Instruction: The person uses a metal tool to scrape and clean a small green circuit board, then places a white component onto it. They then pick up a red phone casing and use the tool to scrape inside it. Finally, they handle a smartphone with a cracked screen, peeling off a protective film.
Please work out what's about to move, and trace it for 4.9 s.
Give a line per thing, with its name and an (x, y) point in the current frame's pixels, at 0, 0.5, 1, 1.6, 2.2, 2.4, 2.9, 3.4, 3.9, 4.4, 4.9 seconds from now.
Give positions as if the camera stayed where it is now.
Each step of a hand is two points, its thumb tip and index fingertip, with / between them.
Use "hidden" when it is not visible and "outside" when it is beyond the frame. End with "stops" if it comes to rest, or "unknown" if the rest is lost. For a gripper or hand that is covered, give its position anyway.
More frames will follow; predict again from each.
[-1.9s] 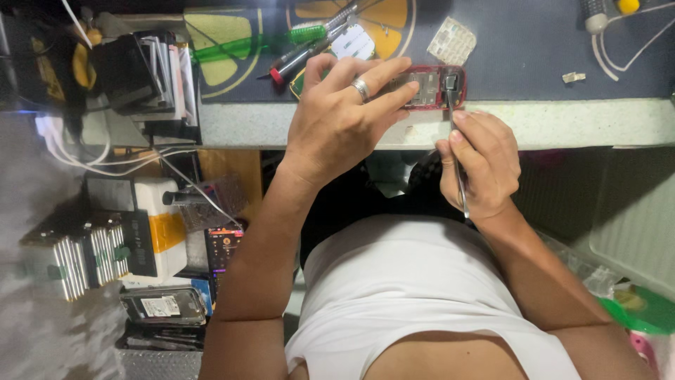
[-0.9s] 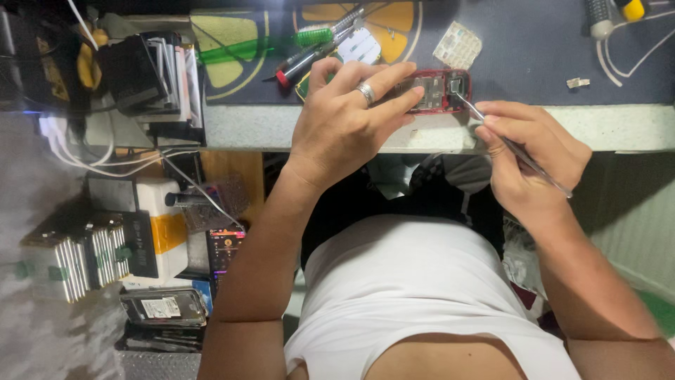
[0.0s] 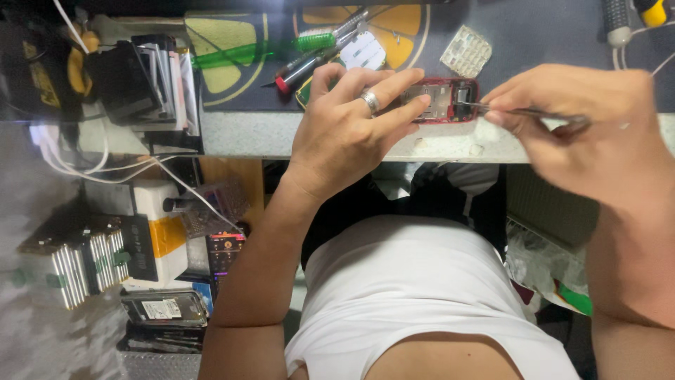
thin metal pry tool: (538, 114) (477, 168) (516, 153) (544, 109) (496, 164) (474, 170) (458, 175) (478, 167) (531, 129) (537, 76) (539, 57)
red phone casing: (433, 100) (432, 98) (430, 97) (433, 98) (432, 96) (432, 98) (433, 99) (430, 95) (432, 92) (439, 88) (444, 90)
left hand: (415, 127)/(422, 103) (411, 125)/(419, 102) (410, 124)/(418, 101) (413, 126)/(421, 101) (412, 128)/(419, 101) (412, 129)/(420, 102) (438, 118)/(425, 100) (443, 126)/(440, 99) (444, 122)/(436, 109) (444, 121)/(436, 102) (443, 121)/(441, 100)
right hand: (497, 112)/(503, 105) (458, 133)/(472, 136) (480, 129)/(488, 127) (494, 108)/(500, 98) (466, 129)/(476, 130) (457, 134)/(468, 140) (435, 128)/(445, 134) (465, 137)/(468, 132) (500, 105)/(500, 102) (489, 76)/(496, 77) (478, 76)/(483, 74)

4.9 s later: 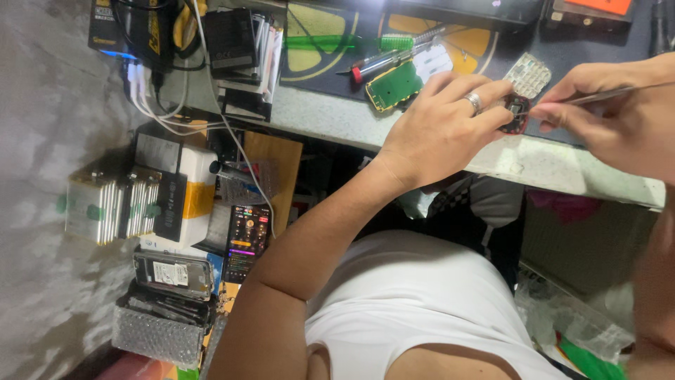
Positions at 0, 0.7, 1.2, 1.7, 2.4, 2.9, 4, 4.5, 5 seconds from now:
thin metal pry tool: (599, 97) (541, 168) (518, 182) (500, 186) (566, 167) (581, 157) (582, 142) (577, 148) (646, 143)
red phone casing: (508, 112) (509, 112) (505, 110) (498, 112) (492, 116) (487, 133) (481, 138) stops
left hand: (502, 139)/(505, 120) (492, 140)/(504, 123) (501, 141)/(505, 119) (493, 140)/(496, 121) (492, 144)/(492, 126) (489, 145)/(505, 99) (491, 154)/(511, 121) (494, 154)/(506, 120) (492, 155)/(500, 122)
right hand: (540, 105)/(543, 105) (518, 150)/(529, 147) (508, 152)/(516, 152) (493, 152)/(504, 151) (540, 132)/(540, 136) (539, 134)/(538, 139) (547, 127)/(541, 132) (539, 143)/(545, 140) (608, 131)/(579, 150)

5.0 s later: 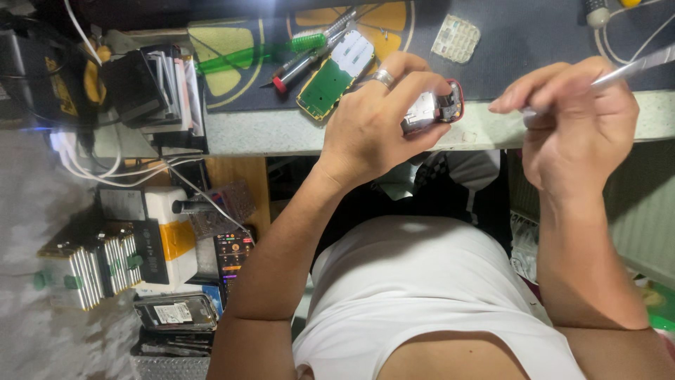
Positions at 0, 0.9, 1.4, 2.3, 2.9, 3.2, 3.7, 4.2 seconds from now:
thin metal pry tool: (601, 82) (461, 132) (488, 131) (506, 108) (568, 54) (571, 65) (541, 66) (550, 68)
red phone casing: (424, 110) (421, 108) (421, 102) (426, 87) (434, 90) stops
left hand: (445, 127)/(441, 92) (439, 123)/(435, 68) (437, 116)/(431, 75) (444, 78)/(440, 73) (429, 83)/(431, 74) (435, 84)/(441, 70) (434, 92)/(446, 70) (438, 90)/(437, 79)
right hand: (555, 78)/(532, 104) (445, 113)/(454, 108) (458, 105)/(471, 105) (447, 77)/(475, 57) (526, 69)/(523, 63) (527, 70)/(525, 74) (526, 54)/(521, 62) (536, 54)/(536, 51)

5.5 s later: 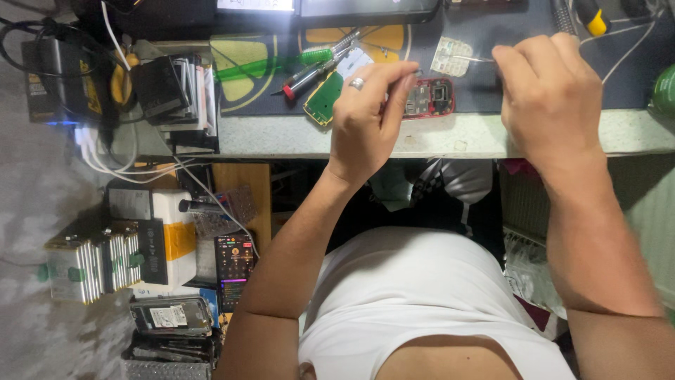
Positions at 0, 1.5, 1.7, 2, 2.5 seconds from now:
thin metal pry tool: (501, 61) (485, 56) stops
left hand: (410, 81)/(412, 68) (437, 102)/(431, 87) (437, 103)/(432, 89) (440, 112)/(435, 98) (432, 108)/(439, 91)

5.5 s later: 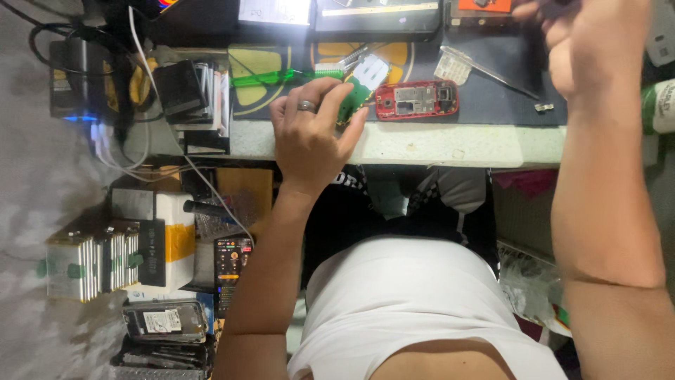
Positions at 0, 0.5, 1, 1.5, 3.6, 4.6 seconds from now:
lavender smartphone: hidden (437, 93) (362, 62) (365, 60) (388, 63) (478, 93)
left hand: (360, 111)/(346, 88) (395, 102)/(377, 62) (327, 85)/(321, 72) (327, 82)/(320, 64) (352, 95)/(341, 92) (483, 183)/(473, 107)
right hand: outside (533, 60)/(451, 99) (426, 130)/(438, 91) (435, 132)/(450, 99) unknown

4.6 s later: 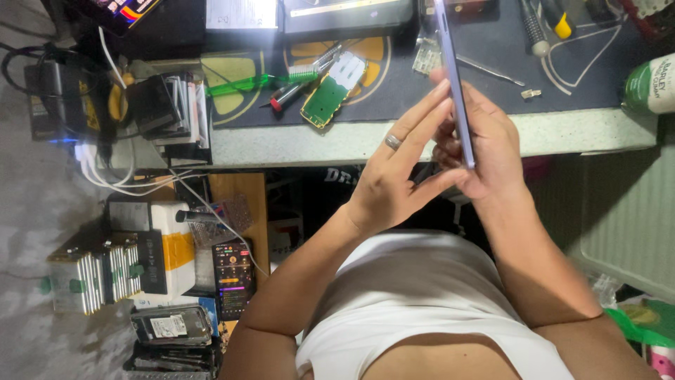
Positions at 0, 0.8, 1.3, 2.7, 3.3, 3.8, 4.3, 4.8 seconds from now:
lavender smartphone: (455, 82) (434, 97) (436, 98) (476, 101) (442, 99) (436, 102) (431, 105) (431, 111)
left hand: (464, 175)/(446, 99) (395, 68)/(403, 42) (396, 68)/(407, 48) (448, 65)/(432, 8) (418, 75)/(418, 40) (404, 78)/(413, 53) (397, 75)/(407, 65) (389, 80)/(398, 39)
right hand: (466, 88)/(438, 74) (453, 91)/(447, 60) (451, 94)/(447, 59) (472, 84)/(446, 97) (462, 79)/(439, 79) (456, 86)/(440, 77) (452, 93)/(439, 82) (448, 102)/(441, 85)

